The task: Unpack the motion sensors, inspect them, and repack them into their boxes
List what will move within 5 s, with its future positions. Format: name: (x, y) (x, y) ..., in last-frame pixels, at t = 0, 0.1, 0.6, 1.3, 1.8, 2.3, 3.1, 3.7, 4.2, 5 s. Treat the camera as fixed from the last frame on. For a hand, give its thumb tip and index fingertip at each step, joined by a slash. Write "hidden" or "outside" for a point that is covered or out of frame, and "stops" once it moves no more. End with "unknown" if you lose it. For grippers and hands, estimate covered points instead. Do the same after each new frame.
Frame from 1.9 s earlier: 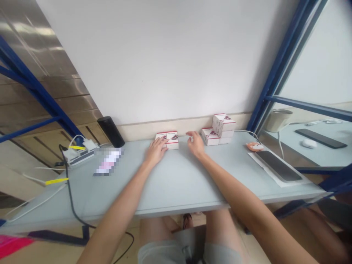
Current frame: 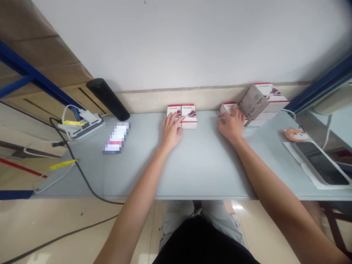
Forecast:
white and red sensor box: (229, 109) (229, 109) (229, 109) (229, 109) (229, 109) (224, 108) (221, 112) (203, 132) (204, 135) (203, 136)
left hand: (179, 128)/(184, 117) (180, 128)/(184, 117) (180, 128)/(184, 117) (180, 128)/(184, 118) (180, 128)/(184, 117) (181, 127)/(183, 117) (181, 126)/(186, 117) (194, 124)/(190, 117) (185, 117)/(189, 116) (185, 125)/(190, 128)
right hand: (222, 120)/(221, 117) (222, 120)/(221, 117) (223, 120)/(221, 117) (221, 120)/(220, 118) (223, 118)/(220, 115) (223, 119)/(226, 110) (224, 121)/(224, 111) (220, 123)/(213, 122) (220, 123)/(213, 124) (217, 123)/(211, 126)

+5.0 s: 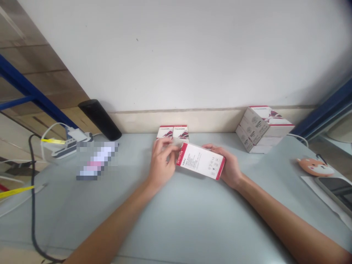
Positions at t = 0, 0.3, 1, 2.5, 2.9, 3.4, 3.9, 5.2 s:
white and red sensor box: (200, 161) (203, 157) (197, 162) (210, 146) (214, 143) (216, 141) (214, 143) (230, 131)
small white mounting bracket: hidden hidden hidden (177, 144) (183, 147) (188, 149) (188, 148) (218, 150)
left hand: (172, 148)/(178, 152) (177, 149)/(183, 142) (178, 148)/(180, 142) (172, 143)/(170, 143) (194, 140)/(197, 140) (192, 143)/(196, 136) (195, 139)/(196, 142) (217, 151)/(220, 148)
right hand: (211, 148)/(204, 151) (213, 147)/(206, 149) (208, 152)/(202, 153) (227, 141)/(219, 141) (229, 142)/(223, 140) (232, 139)/(226, 139) (228, 142)/(224, 142) (247, 137)/(243, 134)

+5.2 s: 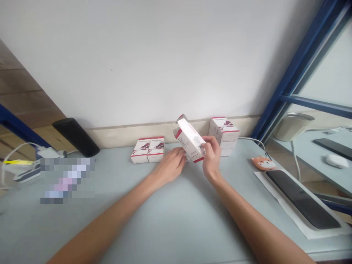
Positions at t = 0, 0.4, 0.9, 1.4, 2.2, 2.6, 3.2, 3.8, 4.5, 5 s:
white and red sensor box: (190, 140) (163, 155) (163, 161) (167, 166) (165, 156) (147, 147) stops
white motion sensor: hidden hidden hidden hidden (192, 150) (196, 146) (165, 164) (166, 172) (169, 171) (164, 171)
clear plastic bag: hidden hidden hidden hidden (194, 149) (194, 145) (167, 163) (171, 169) (193, 148) (187, 147)
left hand: (185, 158)/(189, 155) (163, 161)/(165, 153) (161, 175)/(157, 159) (158, 171)/(159, 160) (145, 165)/(154, 153) (140, 160)/(143, 143) (158, 162)/(165, 162) (158, 164)/(174, 164) (162, 167)/(171, 164) (158, 166)/(166, 162)
right hand: (204, 144)/(201, 142) (179, 157)/(174, 154) (178, 159)/(171, 154) (181, 160)/(177, 159) (192, 141)/(195, 142) (198, 147)/(199, 144) (178, 153)/(175, 157) (177, 154)/(183, 167) (208, 132)/(206, 141) (200, 139)/(199, 143)

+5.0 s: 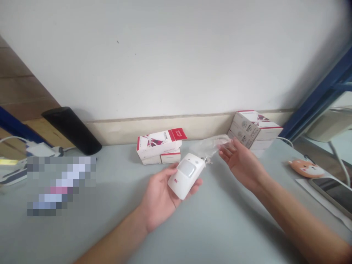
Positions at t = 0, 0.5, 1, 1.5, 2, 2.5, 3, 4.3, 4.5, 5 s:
white motion sensor: (186, 176) (182, 179) (186, 180) (188, 183) (174, 173) (171, 171) (172, 174) (168, 166) (169, 166) (176, 168)
left hand: (180, 170)/(186, 164) (177, 171)/(179, 167) (179, 171)/(185, 167) (180, 175)/(179, 173) (168, 170)/(170, 164) (164, 170)/(165, 165) (164, 173)/(166, 165) (162, 161)/(164, 161) (162, 160)/(165, 158) (168, 162)/(172, 156)
right hand: (230, 136)/(229, 142) (223, 142)/(228, 134) (205, 153)/(197, 165) (237, 130)/(234, 135) (262, 116)/(253, 125) (282, 112)/(276, 120) (281, 113)/(271, 117) (276, 114)/(273, 128) (251, 127)/(256, 141) (214, 151)/(224, 167)

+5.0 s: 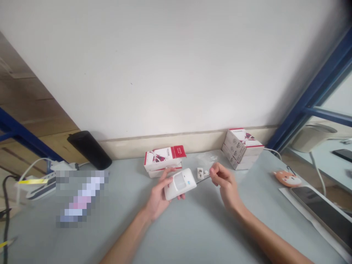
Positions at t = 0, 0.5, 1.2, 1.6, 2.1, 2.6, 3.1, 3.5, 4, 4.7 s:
white motion sensor: (180, 183) (183, 186) (182, 179) (183, 181) (185, 182) (187, 184) (187, 184) (188, 182) (186, 182) (190, 191)
clear plastic bag: (207, 158) (207, 158) (207, 158) (207, 158) (207, 158) (207, 158) (212, 161) (211, 163) (209, 170) (204, 170)
left hand: (173, 178)/(176, 171) (177, 179)/(180, 173) (175, 180)/(177, 171) (177, 182)/(179, 170) (178, 182)/(182, 174) (180, 184)/(183, 175) (180, 184)/(183, 175) (182, 187)/(183, 174) (180, 186)/(180, 174) (189, 199)/(188, 184)
right hand: (210, 169)/(218, 182) (200, 179)/(208, 190) (219, 165)/(215, 159) (222, 168)/(214, 154) (217, 168)/(210, 161) (211, 167)/(210, 166) (211, 169)/(209, 169) (211, 164)/(209, 163) (213, 166)/(209, 165) (207, 172)/(203, 171)

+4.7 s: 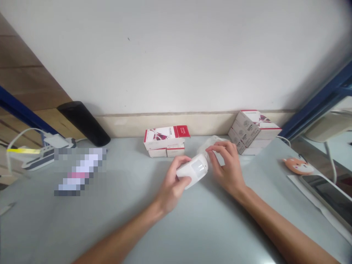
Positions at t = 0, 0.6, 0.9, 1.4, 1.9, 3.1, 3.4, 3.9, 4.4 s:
white motion sensor: (193, 170) (189, 170) (187, 169) (186, 161) (194, 157) (189, 162) (190, 163) (176, 154) (179, 158)
clear plastic bag: (211, 148) (209, 151) (206, 150) (193, 150) (193, 145) (192, 160) (193, 161) (178, 154) (182, 157)
left hand: (191, 178)/(191, 163) (187, 173)/(187, 159) (187, 170)/(186, 154) (185, 162)/(180, 151) (194, 171)/(187, 157) (189, 174)/(187, 154) (192, 180)/(191, 159) (175, 155)/(176, 144) (179, 157)/(181, 147)
right hand: (213, 153)/(208, 152) (208, 157)/(204, 157) (203, 163)/(197, 165) (201, 160)/(202, 159) (200, 163)/(204, 147) (192, 176)/(189, 168) (191, 178)/(190, 172) (198, 162)/(201, 171) (192, 169)/(190, 166)

